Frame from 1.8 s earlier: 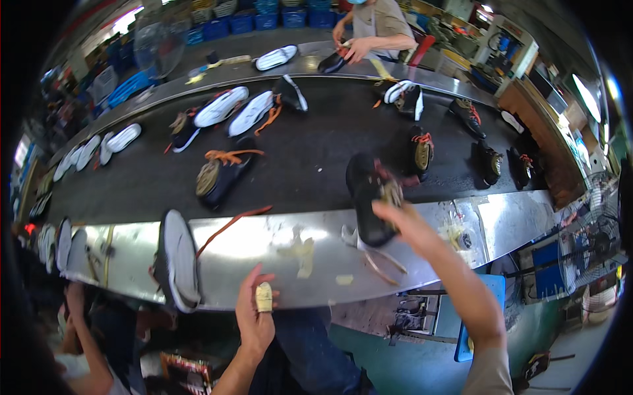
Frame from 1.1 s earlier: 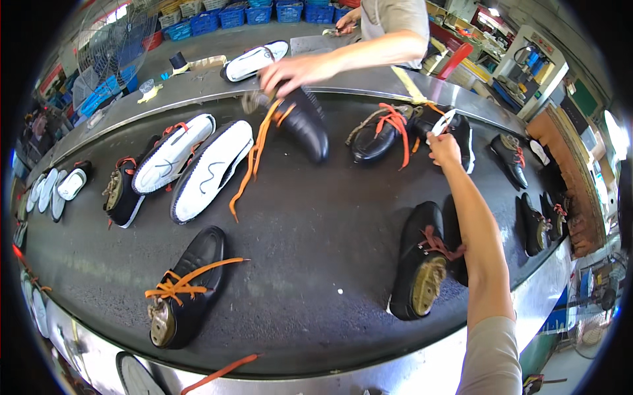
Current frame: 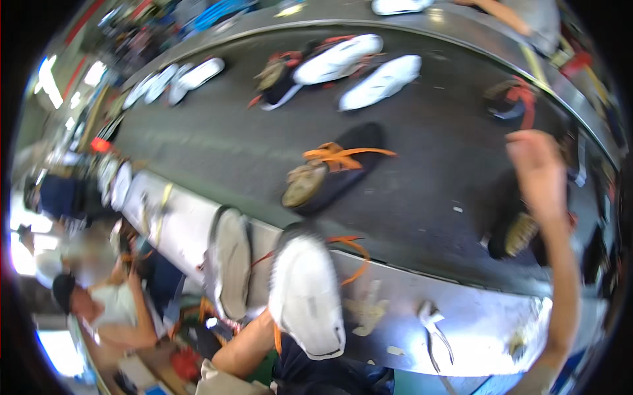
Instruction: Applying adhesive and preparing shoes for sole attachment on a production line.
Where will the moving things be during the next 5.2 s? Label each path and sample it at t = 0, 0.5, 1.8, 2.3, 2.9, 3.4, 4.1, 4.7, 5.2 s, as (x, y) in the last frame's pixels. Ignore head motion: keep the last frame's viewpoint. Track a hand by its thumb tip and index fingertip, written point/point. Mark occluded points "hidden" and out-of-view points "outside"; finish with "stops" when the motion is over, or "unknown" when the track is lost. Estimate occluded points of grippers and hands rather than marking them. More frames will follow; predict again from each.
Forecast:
black shoe with orange laces: (307, 291) (301, 281) (276, 274) stops
black shoe with dark red laces: (574, 158) (578, 156) (309, 346) (323, 349) (302, 368) (298, 364) (298, 369) (301, 371) (306, 366)
metal lasting pliers: (434, 331) (434, 331) (445, 339) (306, 394) (367, 366) (331, 348) (325, 370) (319, 365) (326, 358)
left hand: (272, 262)/(302, 253) (272, 256)/(277, 253) (281, 326)/(300, 322) (302, 340)/(310, 335) (278, 342)/(288, 325) (293, 354)/(293, 334) (295, 356)/(296, 337) (299, 355)/(305, 342) (293, 370)/(285, 350)
right hand: (525, 167)/(527, 158) (578, 152)/(591, 149) (421, 350)/(426, 338) (315, 393)/(310, 389) (351, 371)/(352, 366) (314, 358)/(324, 349) (312, 379)/(313, 374) (308, 377)/(317, 377) (317, 373)/(327, 373)

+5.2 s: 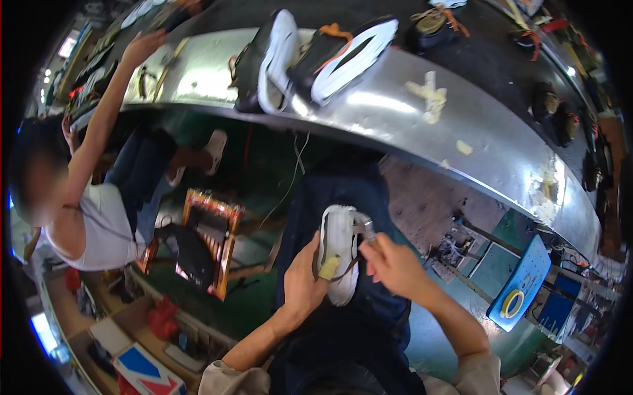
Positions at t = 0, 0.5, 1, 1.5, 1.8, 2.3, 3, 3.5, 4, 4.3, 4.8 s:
black shoe with dark red laces: (338, 254) (346, 252) (354, 251) (347, 253) (345, 253) (341, 250) (351, 242) (352, 247) (342, 248) (335, 247) (347, 248)
metal lasting pliers: (367, 231) (348, 272) (356, 281) (348, 286) (341, 284) (346, 291) (356, 262) (365, 254) (344, 253) (343, 250) (345, 239)
left hand: (323, 264)/(312, 229) (311, 272)/(323, 237) (326, 266)/(334, 253) (321, 268)/(333, 255) (317, 267)/(333, 255) (336, 257)/(340, 253) (336, 274)/(317, 242) (323, 270)/(326, 242) (325, 243)/(321, 217) (325, 245)/(314, 210) (348, 259)/(325, 214)
right hand: (364, 250)/(372, 253) (375, 282)/(370, 272) (374, 282)/(377, 276) (364, 290)/(369, 283) (351, 298)/(363, 291) (348, 302)/(358, 301) (357, 275)/(367, 267) (369, 273)/(381, 268) (342, 268)/(358, 267) (344, 262)/(356, 261) (349, 250)/(364, 244)

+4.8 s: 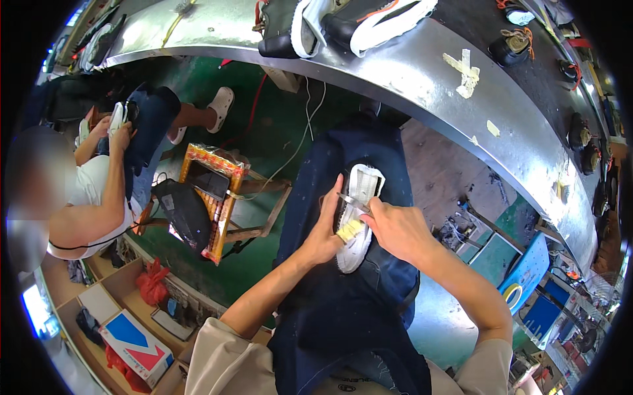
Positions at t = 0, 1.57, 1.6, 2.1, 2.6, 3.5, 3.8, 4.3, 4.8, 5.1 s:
black shoe with dark red laces: (358, 216) (361, 224) (361, 226) (345, 218) (361, 222) (353, 223) (351, 221) (363, 218) (353, 219) (355, 213)
metal lasting pliers: (358, 205) (368, 238) (367, 238) (356, 230) (366, 258) (365, 225) (373, 233) (513, 150) stops
left hand: (358, 228)/(338, 177) (334, 209)/(341, 192) (334, 213)/(340, 194) (338, 220)/(327, 188) (350, 228)/(338, 192) (337, 207)/(342, 187) (341, 206)/(342, 186) (340, 185)/(350, 170) (343, 191)/(346, 165) (360, 221)/(380, 202)
right hand: (361, 218)/(377, 213) (374, 253)/(384, 250) (378, 251)/(386, 249) (354, 242)/(364, 238) (369, 274)/(381, 276) (369, 241)/(374, 246) (374, 248)/(367, 249) (473, 173)/(480, 160) (360, 281)/(370, 289) (383, 226)/(380, 251)

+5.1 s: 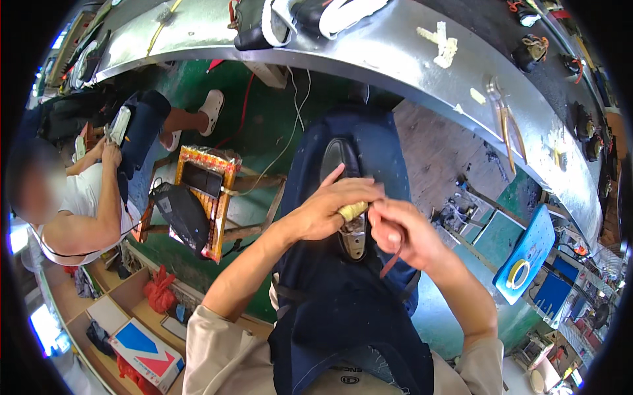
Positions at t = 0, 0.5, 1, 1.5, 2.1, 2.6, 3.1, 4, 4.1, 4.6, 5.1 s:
black shoe with dark red laces: (346, 196) (340, 198) (336, 193) (333, 194) (337, 193) (334, 195) (335, 194) (510, 108) (533, 71) (545, 72) (545, 72)
black shoe with bright red laces: hidden hidden hidden hidden hidden outside outside outside outside (505, 4) (365, 45)
left hand: (353, 204)/(371, 183) (304, 177)/(312, 183) (340, 221)/(351, 202) (322, 205)/(333, 205) (328, 206)/(336, 207) (322, 214)/(327, 213) (326, 207)/(330, 195) (396, 30)/(400, 28) (377, 15)/(379, 18) (358, 21)/(357, 21) (332, 44)/(329, 53)
right hand: (375, 205)/(374, 231) (388, 189)/(386, 204) (372, 189)/(371, 193) (344, 207)/(348, 197) (347, 204)/(347, 196) (335, 198)/(341, 186) (357, 210)/(357, 205) (524, 110)/(516, 108) (537, 73)/(544, 81) (499, 6)/(515, 22) (479, 37)/(465, 25)

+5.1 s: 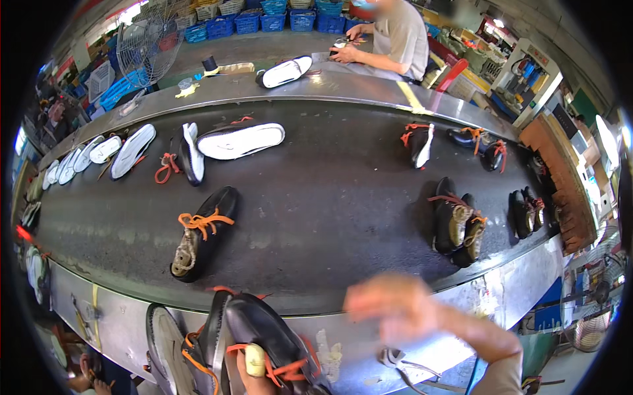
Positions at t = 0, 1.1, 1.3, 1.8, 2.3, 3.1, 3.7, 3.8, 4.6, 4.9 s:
metal lasting pliers: (405, 367) (405, 367) (405, 367) (400, 387) outside outside outside outside outside outside
black shoe with bright red laces: (419, 144) outside outside outside outside outside outside outside outside outside
left hand: (248, 351)/(248, 337) outside outside outside/(277, 394) outside outside outside outside outside outside
right hand: (377, 333)/(361, 310) (371, 394)/(380, 387) (369, 379)/(375, 360) (406, 379)/(394, 368) outside outside outside outside outside outside

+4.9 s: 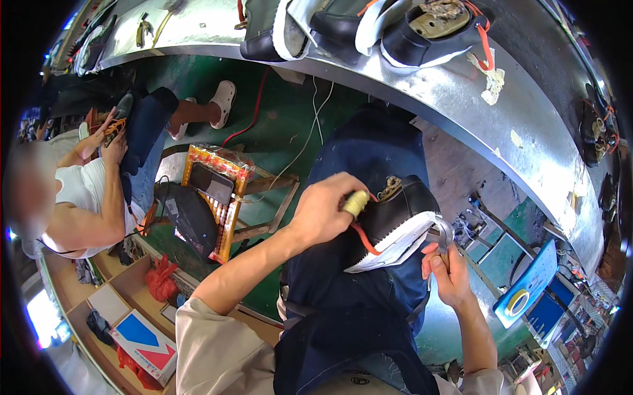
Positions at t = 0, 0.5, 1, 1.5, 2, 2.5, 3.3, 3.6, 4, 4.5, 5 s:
metal lasting pliers: (443, 239) (436, 236) (404, 208) (391, 209) (397, 217) (384, 257) (386, 241) (364, 253) (382, 228) (385, 218) (382, 264)
black shoe with bright red laces: (394, 225) (386, 220) (369, 222) (358, 224) (367, 220) (381, 226) (369, 219) (366, 221) (373, 227) (369, 220) (375, 223)
left hand: (358, 201)/(366, 192) (185, 158)/(197, 151) (371, 187)/(376, 164) (363, 184)/(371, 161) (364, 177)/(378, 158) (359, 180)/(368, 168) (344, 196)/(352, 178) (348, 219)/(351, 179) (352, 210)/(352, 184) (366, 221)/(348, 177) (362, 228)/(354, 176)
right hand: (432, 258)/(426, 252) (423, 250)/(419, 247) (388, 224)/(397, 222) (377, 231)/(389, 227) (395, 235)/(404, 233) (392, 261)/(401, 253) (408, 239)/(408, 232) (377, 263)/(379, 253) (392, 249)/(395, 243) (380, 229)/(394, 227) (376, 277)/(392, 272)

